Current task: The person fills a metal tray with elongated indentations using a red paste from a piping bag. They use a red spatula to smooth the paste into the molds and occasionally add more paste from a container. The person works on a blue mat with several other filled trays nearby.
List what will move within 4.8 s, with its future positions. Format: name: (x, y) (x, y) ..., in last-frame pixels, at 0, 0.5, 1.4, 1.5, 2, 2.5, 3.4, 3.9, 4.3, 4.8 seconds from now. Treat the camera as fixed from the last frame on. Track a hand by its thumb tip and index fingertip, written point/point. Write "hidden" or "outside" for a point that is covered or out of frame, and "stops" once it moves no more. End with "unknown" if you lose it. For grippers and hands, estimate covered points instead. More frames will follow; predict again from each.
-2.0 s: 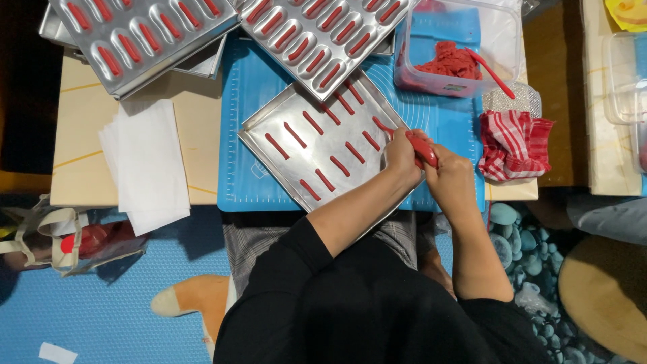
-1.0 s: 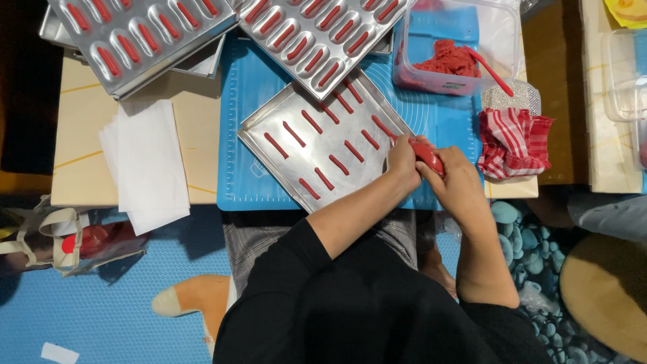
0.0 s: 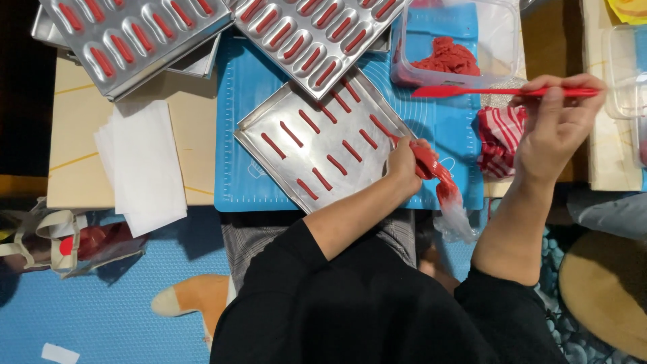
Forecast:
clear piping bag of red paste: (438, 174) (437, 175) (267, 192) (251, 195) (242, 195) stops
red spatula: (500, 91) (449, 110) (445, 118) (440, 116) (485, 101) (532, 70) (435, 130) (542, 79) (494, 62) (517, 58)
left hand: (412, 137)/(424, 143) (403, 139)/(421, 144) (264, 127)/(290, 139) (250, 128)/(276, 141) (242, 132)/(255, 145) stops
right hand: (556, 84)/(566, 86) (474, 92)/(477, 88) (465, 103)/(471, 102) (461, 100)/(466, 100) (522, 86)/(527, 87) (569, 70)/(569, 71) (446, 121)/(453, 125) (595, 90)/(593, 92) (514, 73)/(510, 69) (551, 49)/(542, 52)

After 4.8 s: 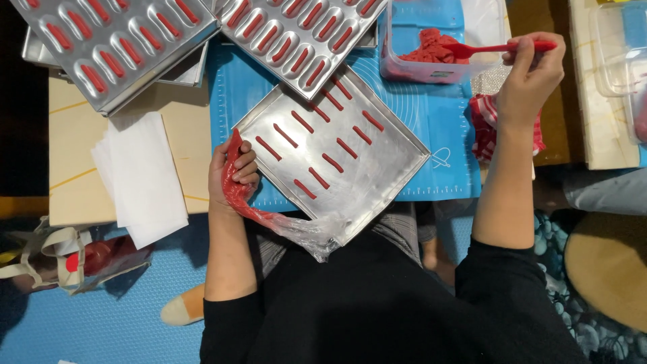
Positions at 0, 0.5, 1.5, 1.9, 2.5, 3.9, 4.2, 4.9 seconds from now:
clear piping bag of red paste: (239, 202) (238, 200) (237, 202) (235, 201) (197, 220) (280, 159) (329, 154) (402, 159)
red spatula: (497, 49) (436, 82) (488, 32) (482, 58) stops
flat metal baking tray: (330, 152) (330, 152) (330, 152) (330, 152) (328, 152) (317, 146) stops
left hand: (231, 139)/(244, 150) (231, 138)/(243, 148) (230, 139)/(241, 150) (222, 139)/(234, 147) (167, 161)/(183, 165) (242, 111)/(255, 113) (302, 101)/(313, 101) (413, 144)/(391, 122)
right hand: (531, 37)/(523, 40) (457, 72)/(462, 65) (524, 27)/(531, 29) (502, 63)/(524, 53) (411, 133)/(409, 125) (432, 163)/(436, 165) (360, 185)/(367, 160) (401, 170)/(411, 158)

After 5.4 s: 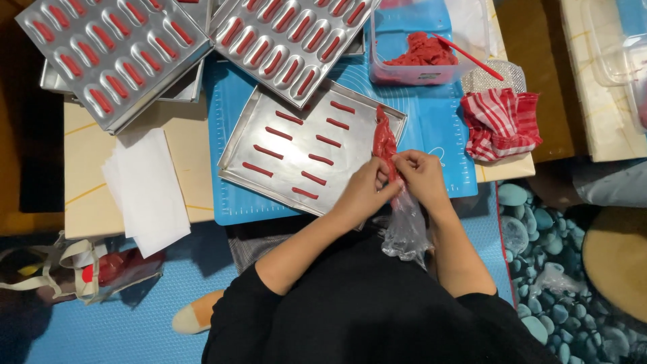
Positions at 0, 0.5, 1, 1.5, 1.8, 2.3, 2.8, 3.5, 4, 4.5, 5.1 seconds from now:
clear piping bag of red paste: (391, 172) (389, 174) (391, 173) (381, 174) (390, 172) (399, 161) (403, 161) (392, 175) (390, 178) (398, 174) (391, 170)
left hand: (400, 185)/(388, 174) (387, 174)/(380, 157) (390, 178)/(391, 166) (370, 156)/(364, 148) (379, 167)/(379, 158) (372, 167)/(373, 163) (371, 164)/(372, 162) (375, 184)/(375, 173) (359, 160)/(367, 157) (365, 159)/(372, 157) (376, 152)/(382, 159)
right hand: (394, 158)/(390, 159) (395, 178)/(396, 164) (393, 181)/(390, 175) (402, 178)/(398, 177) (404, 171)/(402, 170) (427, 167)/(426, 170) (430, 162)/(412, 166) (423, 165)/(416, 170) (406, 172)/(403, 172) (397, 150)/(399, 161) (459, 105)/(479, 95)

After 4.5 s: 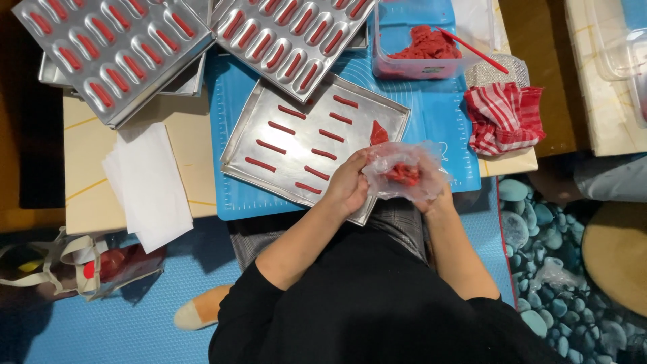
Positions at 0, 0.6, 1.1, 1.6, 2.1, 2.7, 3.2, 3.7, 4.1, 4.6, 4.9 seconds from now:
clear piping bag of red paste: (399, 168) (393, 163) (392, 162) (394, 167) (395, 173) (390, 177) (384, 170) (377, 162) (375, 163) stops
red spatula: (474, 51) (474, 51) (480, 35) (531, 171) (439, 193) (424, 202) (428, 195) (408, 193) (405, 194) (401, 187) (407, 191)
left hand: (366, 153)/(372, 151) (377, 146)/(383, 152) (372, 147)/(383, 144) (386, 179)/(384, 154) (391, 186)/(392, 179) (383, 162)/(384, 160) (373, 148)/(377, 148) (370, 133)/(373, 134) (370, 136)/(375, 140) stops
right hand: (399, 143)/(400, 154) (461, 97)/(481, 88) (499, 28)/(500, 29) (646, 179)/(622, 175) (448, 200)/(453, 200) (431, 214)/(435, 212) (444, 208)/(449, 206) (402, 202)/(410, 200) (397, 197)/(404, 194) (393, 185)/(399, 182) (400, 192)/(405, 187)

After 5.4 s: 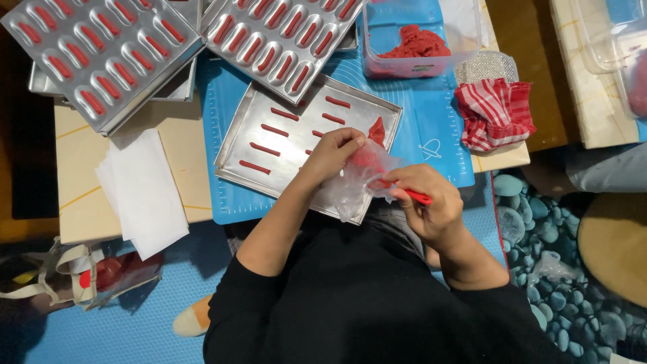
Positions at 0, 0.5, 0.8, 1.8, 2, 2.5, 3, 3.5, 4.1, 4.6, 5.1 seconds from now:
clear piping bag of red paste: (364, 168) (369, 156) (368, 167) (370, 164) (370, 170) (358, 166) (368, 153) (382, 165) (374, 158) (373, 170) (375, 150)
red spatula: (398, 189) (404, 181) (392, 186) (413, 190) (401, 191) (396, 184) (423, 188) (432, 198) (422, 188) (413, 193) (411, 190)
left hand: (363, 140)/(368, 144) (349, 128)/(355, 129) (380, 138)/(373, 143) (368, 129)/(375, 137) (372, 135)/(377, 143) (360, 126)/(363, 134) (366, 126)/(368, 132) (375, 132)/(378, 143) (363, 121)/(367, 127) (369, 126)/(372, 137) (369, 96)/(379, 109)
right hand: (393, 192)/(399, 187) (401, 193)/(408, 191) (388, 201)/(394, 202) (418, 217)/(425, 208) (393, 205)/(401, 200) (392, 205)/(399, 204) (438, 214)/(441, 208) (437, 230)/(452, 221) (421, 218)/(425, 211) (406, 222)/(413, 216) (403, 232)/(410, 221)

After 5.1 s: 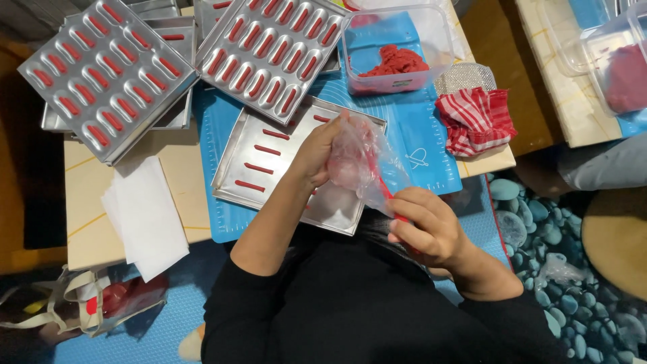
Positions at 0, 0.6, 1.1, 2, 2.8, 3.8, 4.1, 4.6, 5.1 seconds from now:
clear piping bag of red paste: (360, 162) (410, 35) (374, 69) (375, 73) (370, 76) (356, 66) (360, 82) (374, 72) (373, 47)
red spatula: (389, 196) (453, 70) (384, 85) (403, 79) (381, 97) (377, 83) (366, 90) (383, 87) (382, 62)
left hand: (350, 113)/(361, 124) outside (359, 31)/(370, 26) (351, 46)/(361, 53) (369, 40)/(351, 61) (334, 27)/(341, 42) (370, 32)/(345, 50) (371, 26)/(364, 46) (340, 12)/(346, 19)
right hand: (384, 237)/(390, 226) (455, 90)/(467, 82) (375, 127)/(383, 99) (424, 61)/(423, 49) (382, 116)/(382, 107) (371, 106)/(378, 98) (359, 115)/(365, 107) (383, 117)/(391, 110) (385, 81)/(387, 72)

